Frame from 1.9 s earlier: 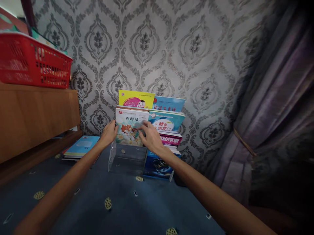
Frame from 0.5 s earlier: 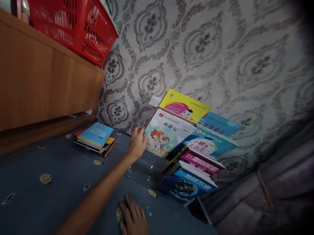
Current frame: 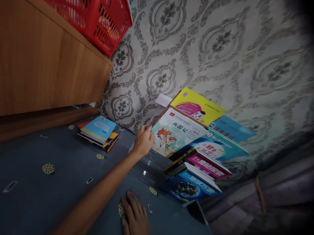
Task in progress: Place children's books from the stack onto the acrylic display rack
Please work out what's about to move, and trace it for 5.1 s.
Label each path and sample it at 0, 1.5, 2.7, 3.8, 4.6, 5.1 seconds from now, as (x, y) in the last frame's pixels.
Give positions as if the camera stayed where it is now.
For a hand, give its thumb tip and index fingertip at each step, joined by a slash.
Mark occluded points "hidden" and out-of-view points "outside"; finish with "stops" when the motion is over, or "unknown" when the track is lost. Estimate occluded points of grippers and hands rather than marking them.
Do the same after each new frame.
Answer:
yellow book with pink cartoon: (196, 110) (199, 108) (196, 107) (207, 110) (202, 108) (200, 107)
left hand: (153, 134)/(154, 127) (180, 101)/(178, 102) (178, 102)/(176, 101) (186, 94)/(178, 100) (186, 101)/(184, 99) (185, 100)/(182, 98)
right hand: (121, 217)/(119, 198) (109, 207)/(114, 195) (107, 211)/(114, 196) (112, 213)/(116, 200) (217, 174)/(206, 161) (223, 117)/(215, 111)

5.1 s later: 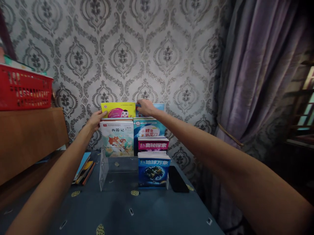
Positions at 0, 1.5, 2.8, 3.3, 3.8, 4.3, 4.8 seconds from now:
light blue book with girl on cover: (83, 164) (83, 164) (83, 164) (83, 164) (71, 165) (71, 169) (71, 170)
left hand: (109, 112)/(110, 110) (107, 112)/(108, 111) (105, 110)/(110, 111) (91, 127)/(95, 129) (77, 177)/(71, 170) (73, 185)/(71, 177) (60, 188)/(70, 176)
right hand: (139, 108)/(136, 106) (141, 109)/(135, 105) (142, 108)/(135, 103) (126, 200)/(115, 204) outside outside outside

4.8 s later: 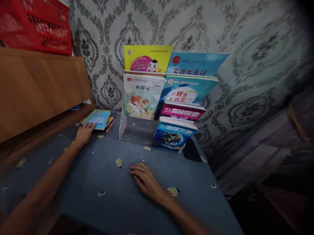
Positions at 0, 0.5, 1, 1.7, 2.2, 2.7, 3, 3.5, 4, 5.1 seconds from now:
light blue book with girl on cover: (98, 119) (101, 147) (103, 153) (144, 180) (145, 175) (142, 173) (150, 172) (155, 178) (154, 179) (153, 180)
left hand: (91, 130)/(97, 124) (103, 156)/(105, 153) (100, 144)/(96, 140) (127, 172)/(130, 164) (137, 190)/(150, 178) (139, 190)/(147, 184) (144, 170)/(143, 174) (145, 151)/(139, 156) (138, 161)/(135, 164) (140, 161)/(142, 159)
right hand: (135, 176)/(129, 174) (134, 176)/(128, 174) (135, 174)/(129, 171) (179, 171)/(177, 163) (172, 176)/(168, 166) (159, 177)/(155, 167) (171, 168)/(162, 176) (172, 169)/(165, 177) (166, 169)/(163, 172) (165, 164)/(159, 155)

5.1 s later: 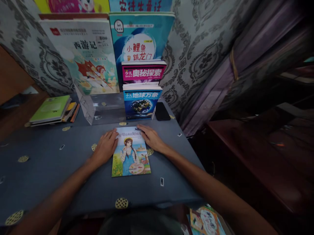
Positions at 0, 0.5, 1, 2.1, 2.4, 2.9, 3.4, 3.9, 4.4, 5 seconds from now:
light blue book with girl on cover: (130, 151) (130, 150) (131, 148) (127, 149) (127, 149) (127, 149) (127, 148) (122, 152) (112, 150) (112, 151)
left hand: (117, 139)/(119, 135) (127, 143)/(130, 138) (143, 169)/(151, 166) (115, 151)/(121, 143) (115, 154)/(121, 144) (120, 148)/(124, 141) (124, 133)/(124, 134) (137, 146)/(134, 132) (133, 144)/(130, 141) (132, 140)/(127, 143)
right hand: (141, 132)/(134, 126) (143, 131)/(135, 127) (143, 132)/(135, 127) (121, 155)/(114, 148) (110, 183)/(106, 161) (137, 147)/(136, 138) (142, 128)/(138, 124) (142, 125)/(137, 123) (141, 128)/(136, 127) (141, 127)/(136, 127)

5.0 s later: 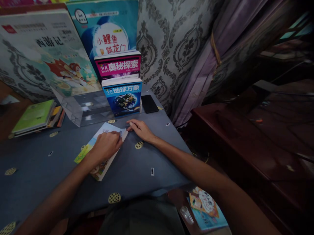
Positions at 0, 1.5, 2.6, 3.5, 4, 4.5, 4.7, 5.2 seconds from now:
light blue book with girl on cover: (102, 149) (102, 146) (102, 141) (99, 138) (99, 140) (100, 141) (101, 141) (103, 141)
left hand: (120, 137)/(117, 140) (115, 136)/(114, 126) (113, 162)/(114, 142) (109, 156)/(112, 150) (108, 157)/(113, 150) (107, 153)/(112, 148) (106, 152)/(111, 147) (103, 148)/(104, 138)
right hand: (129, 123)/(124, 123) (116, 128)/(113, 130) (117, 138)/(112, 133) (118, 142)/(111, 144) (116, 145)/(109, 146) (111, 150)/(109, 150) (111, 136)/(108, 129) (110, 143)/(109, 129)

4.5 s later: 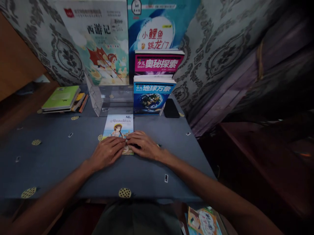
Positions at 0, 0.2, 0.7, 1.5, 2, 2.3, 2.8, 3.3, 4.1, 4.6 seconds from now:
left hand: (123, 148)/(128, 144) (122, 147)/(127, 143) (119, 141)/(121, 132) (119, 125)/(120, 118) (116, 124)/(117, 118) (115, 129)/(116, 121) (115, 127)/(115, 120) (115, 126)/(114, 120) (116, 126)/(113, 118) (114, 126)/(111, 119)
right hand: (128, 146)/(125, 145) (128, 132)/(126, 125) (125, 138)/(126, 124) (124, 141)/(124, 129) (129, 125)/(130, 118) (132, 128)/(132, 121) (131, 127)/(130, 119) (126, 125)/(125, 118) (131, 129)/(129, 121) (127, 134)/(126, 123)

